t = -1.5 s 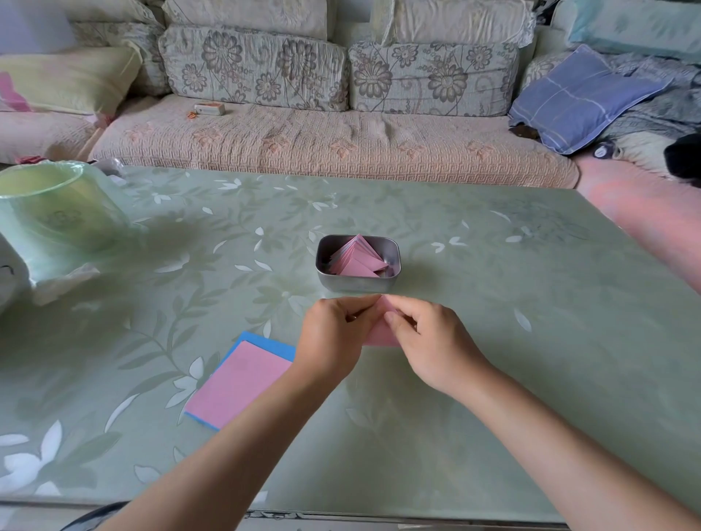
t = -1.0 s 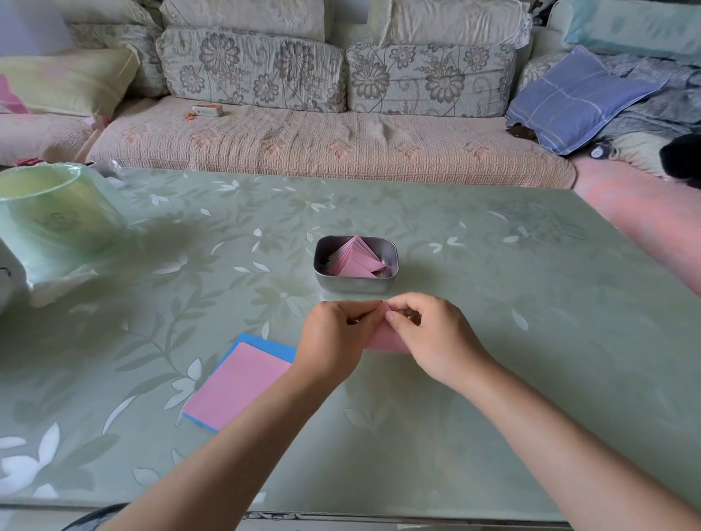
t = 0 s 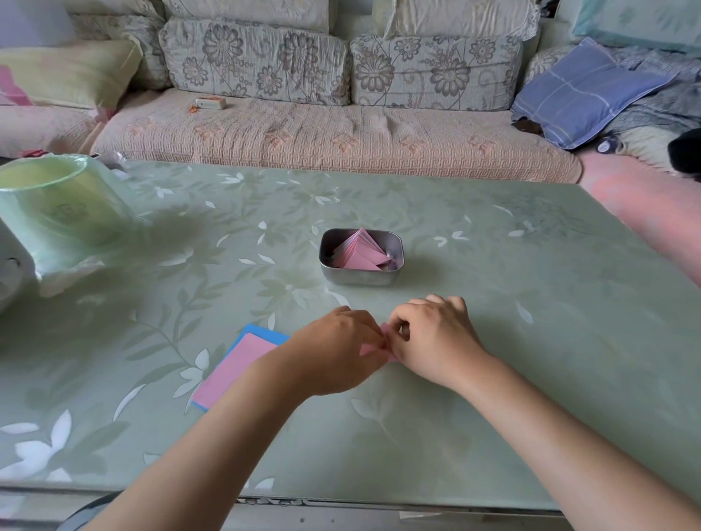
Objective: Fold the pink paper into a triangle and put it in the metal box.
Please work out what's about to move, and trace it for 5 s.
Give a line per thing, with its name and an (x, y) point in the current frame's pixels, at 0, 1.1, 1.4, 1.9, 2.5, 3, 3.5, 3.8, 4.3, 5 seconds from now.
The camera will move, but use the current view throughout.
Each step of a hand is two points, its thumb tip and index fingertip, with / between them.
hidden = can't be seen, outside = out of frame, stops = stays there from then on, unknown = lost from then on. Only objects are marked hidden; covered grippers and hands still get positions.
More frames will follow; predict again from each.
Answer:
pink paper folded into a triangle: (383, 346) (387, 340) (390, 343) (393, 346) (389, 353) (387, 354) (399, 350) (402, 352) (408, 356) (394, 336)
left hand: (390, 348)/(390, 352) (410, 399)/(398, 367) (405, 401)/(401, 362) (404, 400)/(408, 360) (363, 387)/(354, 381) (336, 382)/(334, 389) (386, 396)/(399, 363) (390, 394)/(417, 359) (395, 369)/(405, 345) (398, 340)/(396, 328)
right hand: (381, 322)/(394, 331) (392, 344)/(382, 339) (406, 354)/(387, 340) (424, 375)/(400, 364) (420, 378)/(406, 369) (421, 379)/(409, 372) (421, 380)/(402, 367) (440, 379)/(424, 364) (453, 368)/(447, 367) (419, 333)/(414, 334)

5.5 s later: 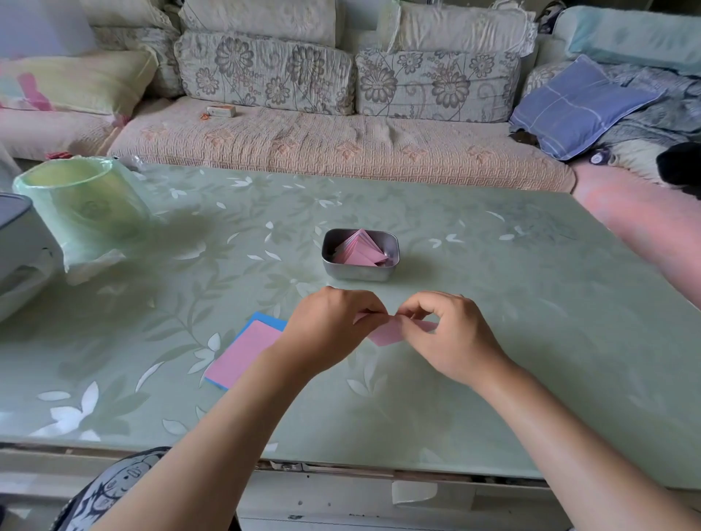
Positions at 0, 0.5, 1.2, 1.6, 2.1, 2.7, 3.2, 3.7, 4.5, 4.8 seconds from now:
pink paper folded into a triangle: (388, 331) (386, 334) (369, 317) (386, 321) (381, 318) (378, 317) (360, 306) (371, 305) (381, 308) (384, 312)
left hand: (382, 312)/(383, 316) (385, 313)/(383, 316) (354, 300)/(357, 305) (384, 309)/(382, 316) (349, 304)/(357, 308) (363, 296)/(367, 285) (351, 292)/(353, 296) (357, 299)/(362, 302) (389, 302)/(387, 308) (387, 305)/(386, 310)
right hand: (402, 319)/(401, 324) (399, 322)/(405, 326) (407, 309)/(411, 301) (393, 314)/(395, 319) (411, 302)/(412, 309) (409, 308)/(408, 314) (420, 296)/(421, 303) (390, 328)/(388, 310) (393, 308)/(397, 314) (394, 306)/(397, 301)

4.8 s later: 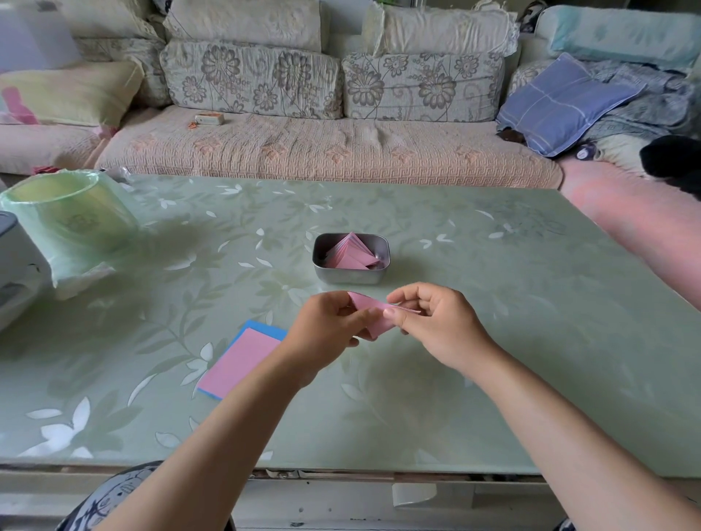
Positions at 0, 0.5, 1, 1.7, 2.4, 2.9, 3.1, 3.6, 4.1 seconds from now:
pink paper folded into a triangle: (376, 315) (386, 324) (389, 343) (394, 354) (400, 350) (405, 350) (401, 353) stops
left hand: (378, 309)/(378, 314) (371, 318)/(379, 298) (377, 333)/(377, 328) (376, 353)/(390, 365) (393, 374)/(404, 363) (413, 371)/(414, 352) (413, 365)/(415, 351) (407, 373)/(411, 359) (395, 380)/(398, 372)
right hand: (385, 309)/(388, 304) (393, 318)/(394, 321) (394, 336)/(398, 342) (385, 351)/(391, 335) (393, 345)/(400, 333) (419, 336)/(410, 333) (409, 340)/(407, 333) (402, 343)/(405, 335) (392, 346)/(404, 334)

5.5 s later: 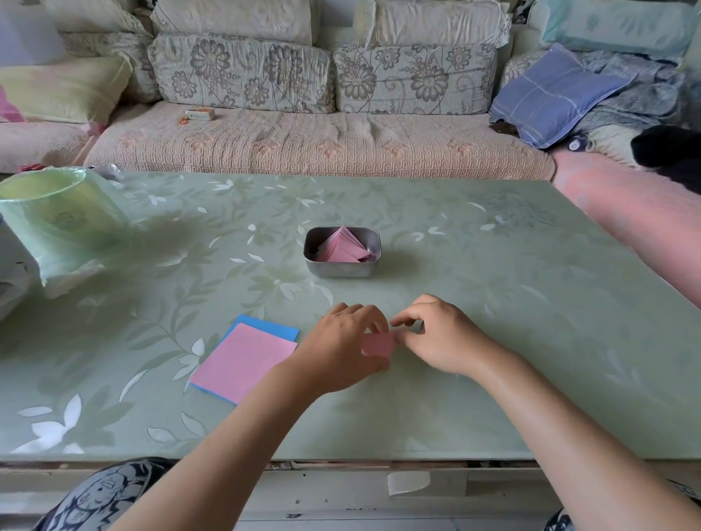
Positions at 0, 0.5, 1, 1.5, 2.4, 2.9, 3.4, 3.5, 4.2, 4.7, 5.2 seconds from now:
pink paper folded into a triangle: (379, 344) (382, 326) (374, 329) (371, 339) (355, 325) (350, 331) (358, 311) (358, 310) (373, 331) (393, 309) (378, 322)
left hand: (388, 361)/(383, 331) (388, 349)/(387, 322) (372, 307)/(372, 315) (369, 317)/(371, 324) (351, 309)/(357, 317) (341, 316)/(345, 320) (347, 297)/(352, 301) (346, 296)/(354, 298) (366, 313)/(371, 320) (358, 321)/(361, 328) (376, 307)/(377, 307)
right hand: (392, 332)/(389, 325) (398, 314)/(390, 313) (386, 308)/(384, 316) (383, 317)/(381, 323) (371, 313)/(376, 319) (371, 316)/(379, 322) (382, 306)/(389, 315) (382, 306)/(389, 316) (378, 308)/(376, 318) (401, 287)/(398, 298) (381, 299)/(377, 307)

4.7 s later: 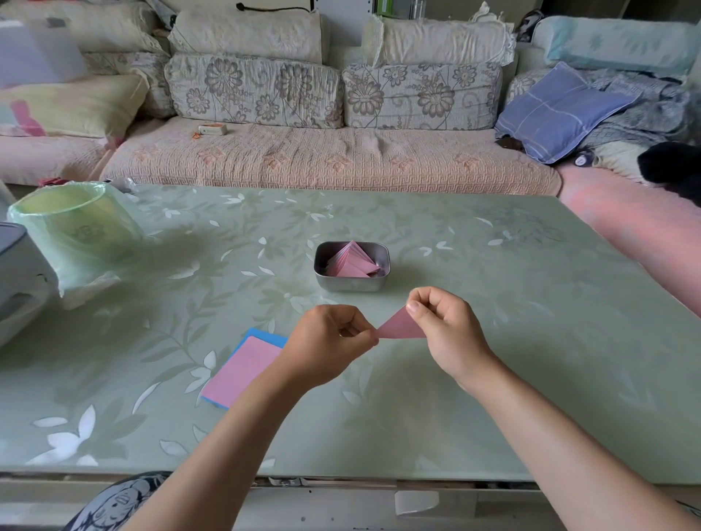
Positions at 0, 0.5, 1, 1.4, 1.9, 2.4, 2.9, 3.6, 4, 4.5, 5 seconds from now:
pink paper folded into a triangle: (403, 325) (388, 338) (388, 341) (373, 312) (370, 309) (356, 250) (347, 261) (345, 261) (346, 260) (345, 260) (353, 262)
left hand: (368, 337)/(372, 344) (387, 323)/(388, 323) (386, 324)/(385, 335) (362, 299)/(366, 307) (369, 294)/(367, 302) (313, 289)/(317, 286) (332, 299)/(320, 269) (331, 297)/(321, 275) (330, 296)/(320, 272) (328, 295)/(316, 266) (279, 347)/(262, 299)
right hand: (411, 304)/(409, 314) (392, 315)/(387, 323) (393, 321)/(388, 327) (404, 315)/(403, 325) (375, 302)/(380, 312) (374, 250)/(373, 252) (372, 275)/(368, 276) (363, 277)/(365, 275) (355, 273)/(368, 263) (348, 272)/(354, 256) (297, 312)/(294, 307)

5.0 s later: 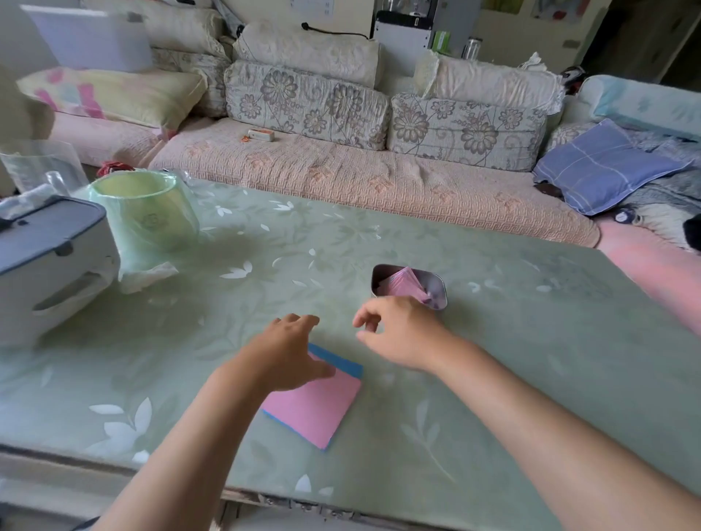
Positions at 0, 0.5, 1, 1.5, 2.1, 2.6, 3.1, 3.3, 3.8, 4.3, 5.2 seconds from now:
pink square paper sheet: (312, 402) (310, 399) (312, 398) (306, 387) (361, 355) (408, 357) (441, 350) (447, 348) (451, 348) (451, 355) (446, 359)
left hand: (336, 366)/(319, 313) (325, 422)/(310, 343) (323, 402)/(304, 331) (300, 337)/(298, 327) (338, 331)/(343, 329) (379, 334)/(390, 336) (411, 339)/(428, 346) (439, 340)/(432, 339) (431, 335)/(431, 339) (442, 334)/(440, 333) (430, 340)/(445, 342)
right hand: (359, 333)/(355, 327) (333, 387)/(338, 373) (325, 374)/(333, 359) (332, 357)/(335, 360) (386, 341)/(379, 345) (420, 378)/(413, 366) (443, 347)/(446, 358) (443, 346)/(446, 355) (448, 332)/(444, 333) (444, 338)/(433, 343) (451, 347)/(440, 361)

